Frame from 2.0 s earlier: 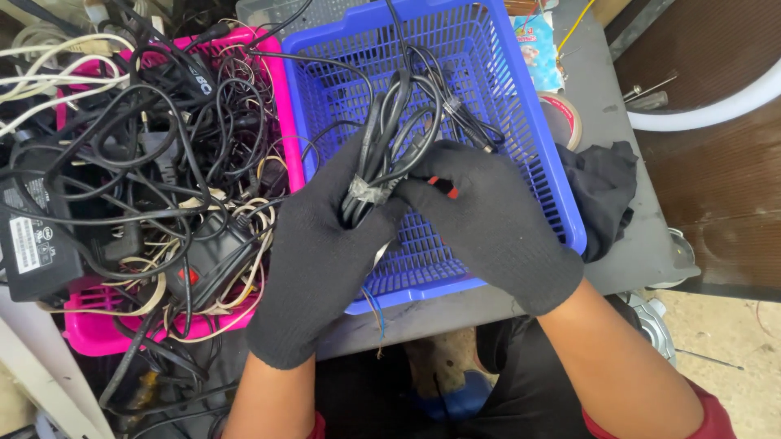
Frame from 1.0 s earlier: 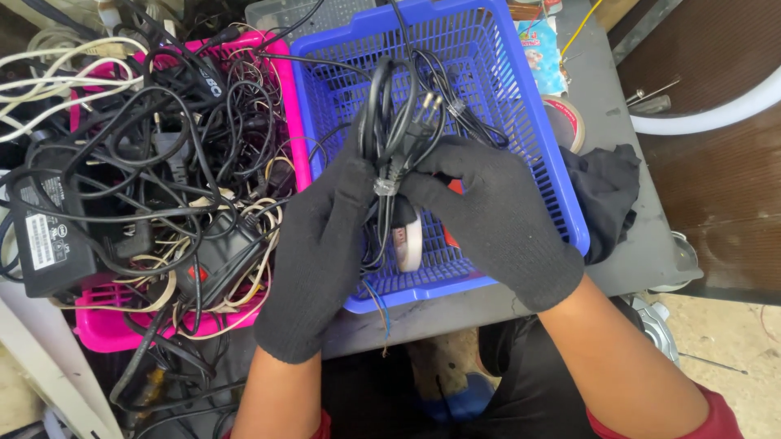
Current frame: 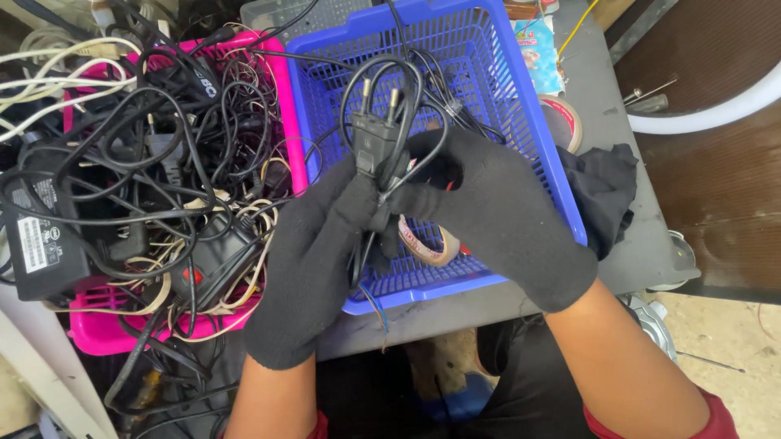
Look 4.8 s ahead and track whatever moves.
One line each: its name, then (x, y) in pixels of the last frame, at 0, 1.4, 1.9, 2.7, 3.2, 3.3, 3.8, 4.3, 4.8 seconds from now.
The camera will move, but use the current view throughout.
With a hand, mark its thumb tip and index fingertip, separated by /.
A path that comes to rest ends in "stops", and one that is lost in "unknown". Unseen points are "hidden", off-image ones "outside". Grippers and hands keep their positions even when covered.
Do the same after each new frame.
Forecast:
bundled black power cord with plug: (378, 165) (416, 139) (553, 53) (415, 99) (420, 87) (421, 85) (424, 82) (441, 108) (441, 61)
roll of clear tape: (428, 237) (427, 227) (433, 185) (402, 213) stops
left hand: (366, 180)/(393, 213) (382, 183)/(406, 128) (432, 203)/(442, 161) (460, 245)/(415, 235) (452, 240)/(408, 242) (453, 242)/(407, 244) (450, 226)/(413, 229) stops
right hand: (387, 190)/(397, 171) (401, 179)/(393, 155) (533, 87)/outside (420, 126)/(429, 64) (422, 126)/(434, 69) (422, 125)/(440, 61) (458, 111)/(447, 103) (451, 109)/(452, 60) (442, 106)/(469, 30)

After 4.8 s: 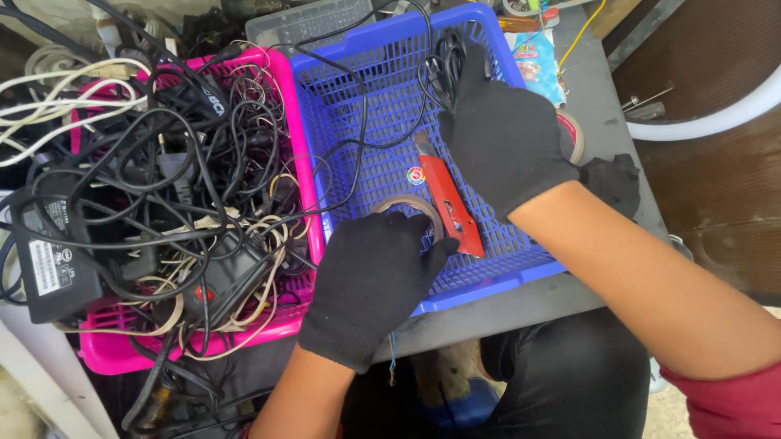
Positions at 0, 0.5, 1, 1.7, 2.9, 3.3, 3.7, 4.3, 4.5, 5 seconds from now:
bundled black power cord with plug: (447, 76) (435, 85) (468, 129) stops
roll of clear tape: (408, 226) (410, 223) (414, 223) (406, 218) (389, 204) (389, 205) (384, 198) (400, 219) stops
red utility knife: (448, 204) (448, 204) (424, 170) (614, 164) hidden hidden hidden (551, 219) stops
left hand: (458, 241)/(418, 245) (453, 230)/(431, 221) (419, 212)/(404, 226) (428, 256)/(412, 243) (419, 233)/(401, 235) (412, 232)/(403, 234) (426, 240)/(404, 248) (402, 253)/(380, 285) (373, 217)/(340, 168) (316, 213)/(321, 178)
right hand: (446, 117)/(473, 44) (441, 97)/(462, 68) (416, 203)/(435, 155) (624, 150)/(602, 94) (415, 222)/(417, 203) (415, 192)/(394, 162) (411, 193)/(362, 156) (345, 208)/(371, 228) (370, 177)/(357, 150) outside

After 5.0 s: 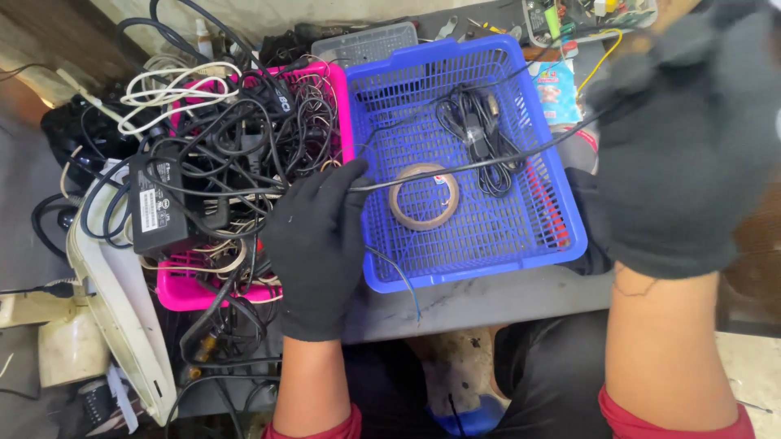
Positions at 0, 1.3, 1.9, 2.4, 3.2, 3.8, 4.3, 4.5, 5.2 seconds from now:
black power adapter with red switch: (264, 244) (436, 205) (401, 155) (528, 66) (478, 103) (475, 112) (549, 69) (545, 68) (483, 103)
left hand: (356, 187)/(362, 161) (395, 236)/(382, 193) (337, 167)/(325, 209) (352, 172)/(341, 128) (343, 175)/(332, 153) (285, 186)/(270, 125) (358, 167)/(370, 139) (355, 144)/(356, 150) (400, 122)/(391, 118)
right hand: (749, 38)/(710, 28) (487, 131)/(471, 105) (455, 149)/(418, 106) (565, 61)/(509, 68) (496, 98)/(495, 75) (488, 110)/(498, 83) (581, 73)/(583, 46) (577, 75)/(585, 48) (498, 111)/(512, 76)

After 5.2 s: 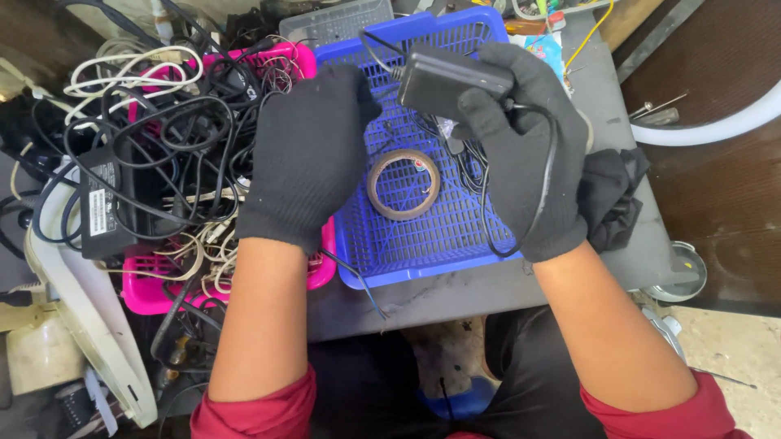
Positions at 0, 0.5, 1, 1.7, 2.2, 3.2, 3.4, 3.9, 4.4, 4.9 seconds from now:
black power adapter with red switch: (455, 85) (437, 90) (389, 154) stops
left hand: (368, 108)/(358, 105) (398, 101)/(392, 127) (356, 203)/(347, 179) (249, 196)/(256, 198) (247, 189)/(246, 145) (290, 176)/(285, 153) (297, 176)/(287, 199) (273, 174)/(293, 165) (290, 211)/(305, 159) (293, 197)/(296, 164)
right hand: (470, 95)/(484, 54) (441, 119)/(444, 67) (527, 166)/(469, 125) (376, 216)/(322, 170) (342, 190)/(341, 172) (321, 169)/(315, 168) (325, 193)/(346, 196) (318, 184)/(331, 185) (337, 201)/(331, 204) (315, 217)/(302, 201)

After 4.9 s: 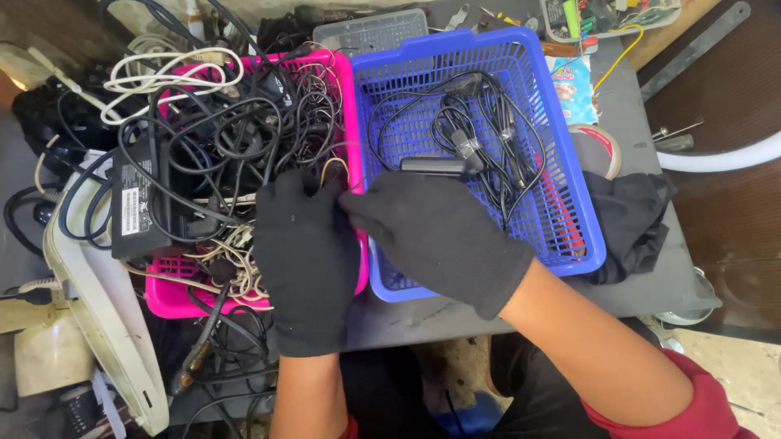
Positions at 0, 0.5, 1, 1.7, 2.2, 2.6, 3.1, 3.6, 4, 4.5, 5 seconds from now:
black power adapter with red switch: (432, 167) (432, 167) (426, 170) (429, 158) (417, 150) (436, 159) (429, 141) (513, 94) (536, 83) (395, 79) (497, 111)
left hand: (338, 203)/(343, 170) (344, 227)/(340, 160) (338, 222)/(355, 167) (417, 185)/(409, 146) (428, 165)/(401, 135) (458, 180)/(438, 139) (440, 166)/(424, 146) (441, 171)/(446, 136) (452, 175)/(445, 142) (387, 150)/(401, 156) (446, 161)/(450, 131)
right hand: (360, 225)/(346, 207) (348, 235)/(353, 236) (440, 185)/(413, 163) (458, 165)/(437, 138) (459, 158)/(467, 82) (519, 123)/(486, 91) (442, 159)/(454, 107) (540, 96)/(509, 87) (575, 86)/(528, 78) (442, 173)/(441, 108) (449, 165)/(430, 121)

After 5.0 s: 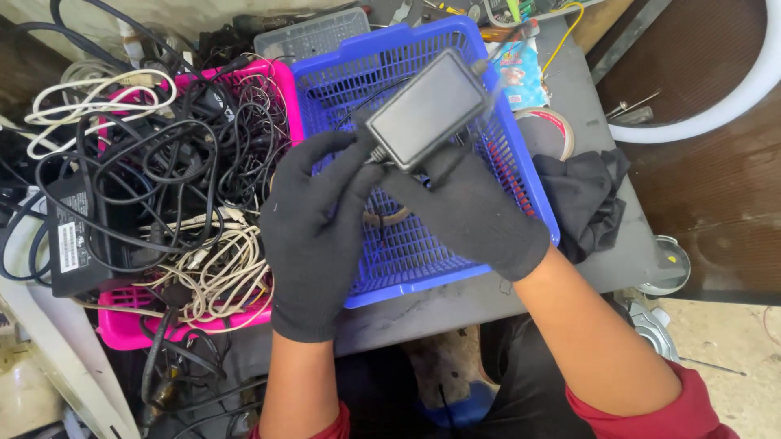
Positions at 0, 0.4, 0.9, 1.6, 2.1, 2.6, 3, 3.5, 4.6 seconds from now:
black power adapter with red switch: (427, 110) (413, 104) (542, 36) (412, 111) (363, 161) (354, 179) (482, 71) (428, 141) (463, 176)
left hand: (369, 169)/(369, 138) (410, 202)/(405, 168) (352, 165)/(365, 173) (357, 187)/(352, 148) (342, 166)/(334, 117) (346, 164)/(348, 152) (358, 167)/(334, 128) (389, 189)/(376, 140) (392, 209)/(385, 188)
right hand: (373, 173)/(352, 129) (421, 113)/(405, 61) (574, 55)/(516, 24) (433, 114)/(381, 141) (375, 158)/(351, 145) (361, 185)/(353, 194) (478, 83)/(461, 82) (422, 162)/(445, 104) (594, 40)/(507, 72)

